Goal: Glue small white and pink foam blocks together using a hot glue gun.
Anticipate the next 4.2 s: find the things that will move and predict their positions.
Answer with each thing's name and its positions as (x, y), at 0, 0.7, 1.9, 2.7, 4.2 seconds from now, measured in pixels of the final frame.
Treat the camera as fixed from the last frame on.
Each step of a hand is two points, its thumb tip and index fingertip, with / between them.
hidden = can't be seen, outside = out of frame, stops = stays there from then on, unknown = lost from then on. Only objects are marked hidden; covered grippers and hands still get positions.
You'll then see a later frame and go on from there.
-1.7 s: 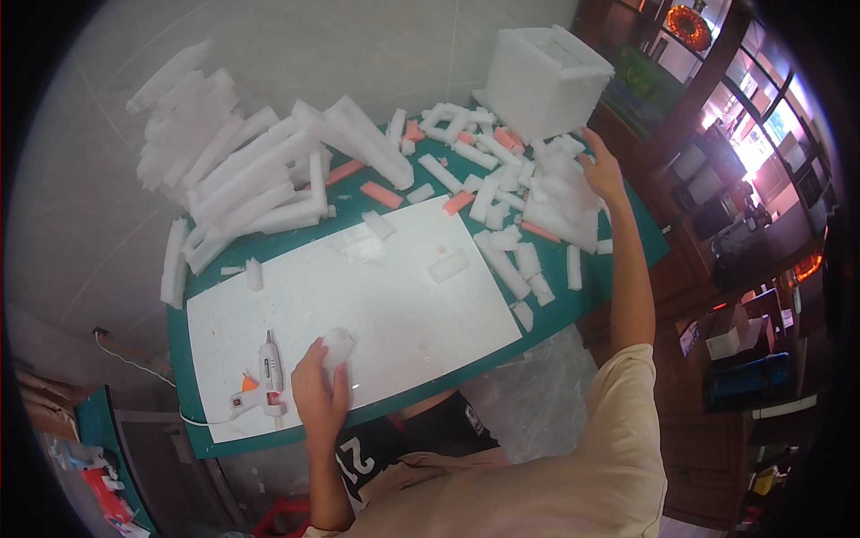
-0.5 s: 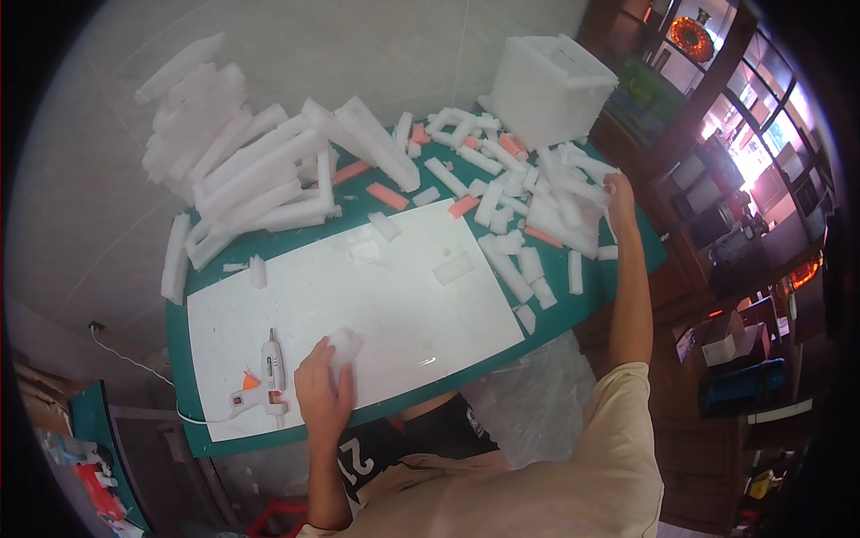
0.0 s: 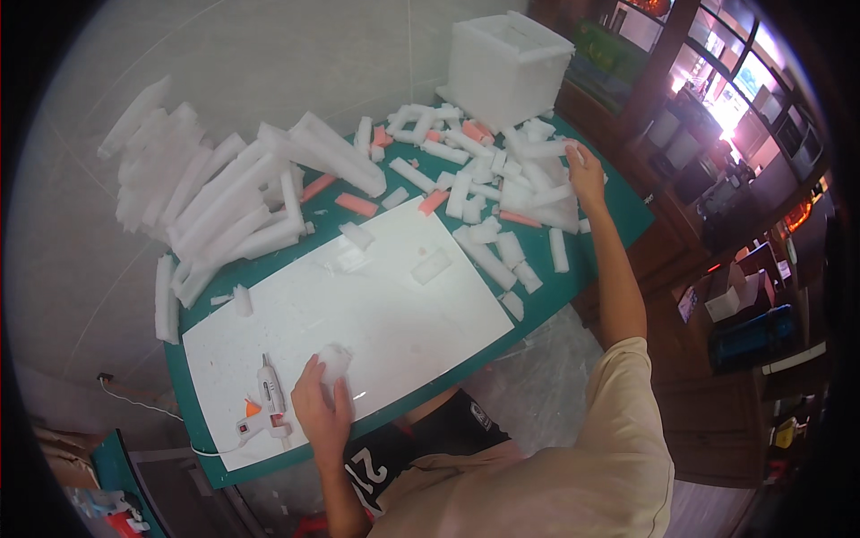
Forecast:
left hand: (338, 384)/(320, 366) (340, 383)/(324, 366) (341, 383)/(325, 365) (341, 382)/(326, 366) (359, 375)/(343, 356)
right hand: (565, 146)/(564, 146) (571, 176)/(572, 156) (564, 221)/(573, 225) (538, 253)/(538, 253) (534, 173)/(534, 154)

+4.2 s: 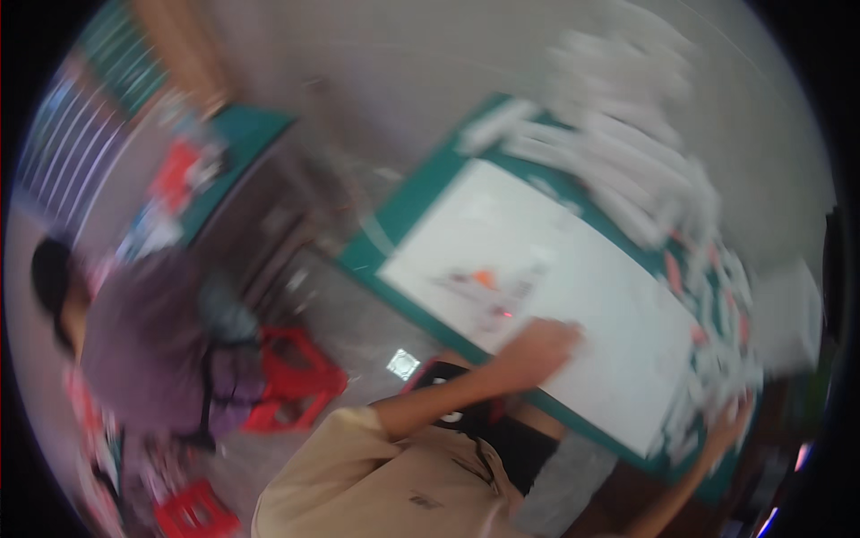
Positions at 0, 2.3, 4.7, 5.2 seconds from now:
left hand: (565, 361)/(578, 340) (545, 350)/(561, 328) (547, 358)/(562, 341) (534, 348)/(548, 329)

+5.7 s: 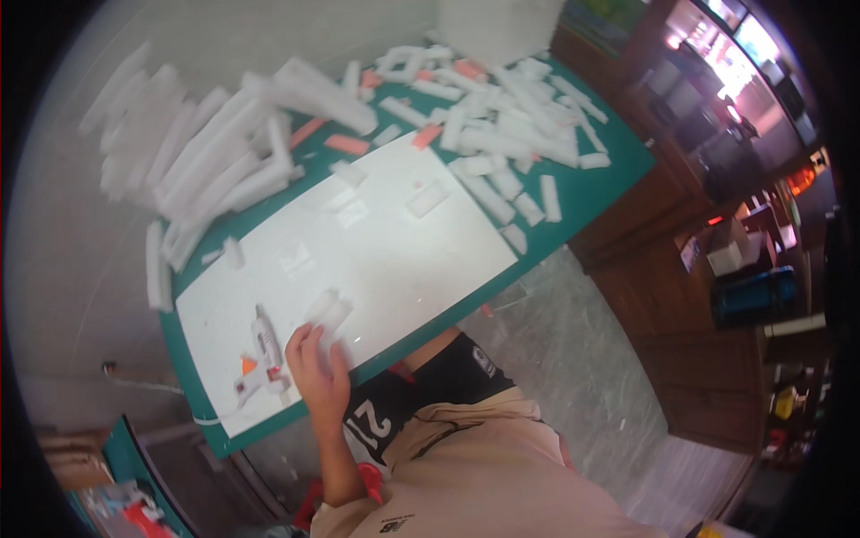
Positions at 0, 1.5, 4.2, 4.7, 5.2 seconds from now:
right hand: (542, 436)/(540, 443) (516, 391)/(508, 384) unknown

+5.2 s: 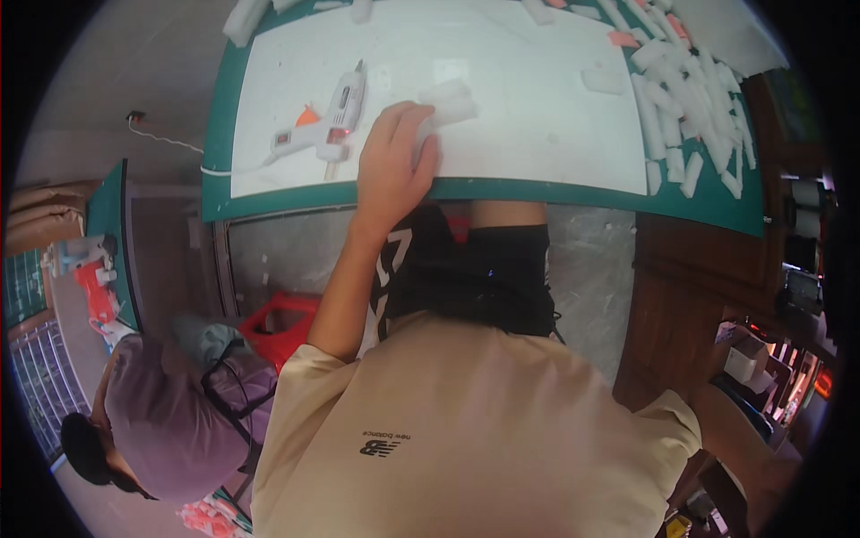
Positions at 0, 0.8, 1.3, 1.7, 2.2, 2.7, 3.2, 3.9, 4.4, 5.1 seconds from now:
small white foam block: (442, 93) (446, 99) (441, 96) (446, 94) (419, 108) hidden hidden hidden (437, 125) (426, 72)
small white foam block: (453, 112) (453, 115) (453, 114) (452, 114) hidden hidden hidden hidden (428, 141) (436, 128)
left hand: (430, 140)/(429, 111) (432, 142)/(432, 115) (436, 143)/(435, 114) (447, 138)/(435, 93) (405, 125)/(388, 93) (465, 138)/(460, 103) (466, 116)/(461, 95) (490, 120)/(482, 100) (438, 137)/(434, 100) (455, 290)/(452, 255)

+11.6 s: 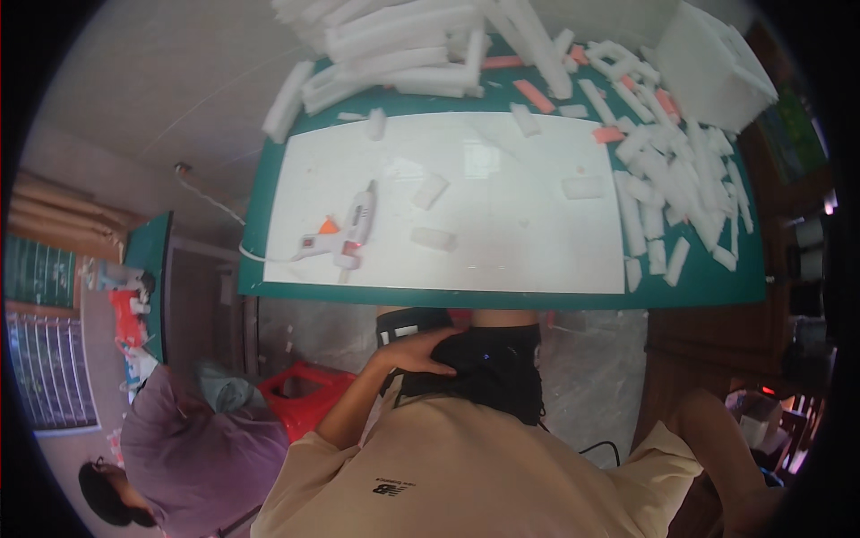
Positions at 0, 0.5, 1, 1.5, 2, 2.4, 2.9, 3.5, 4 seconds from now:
left hand: (452, 375)/(460, 330) (441, 365)/(453, 326) (440, 362)/(449, 325) (434, 355)/(443, 322) (444, 360)/(450, 327) (452, 367)/(455, 332) (455, 359)/(460, 313) (673, 435)/(685, 423) (680, 488)/(688, 483)

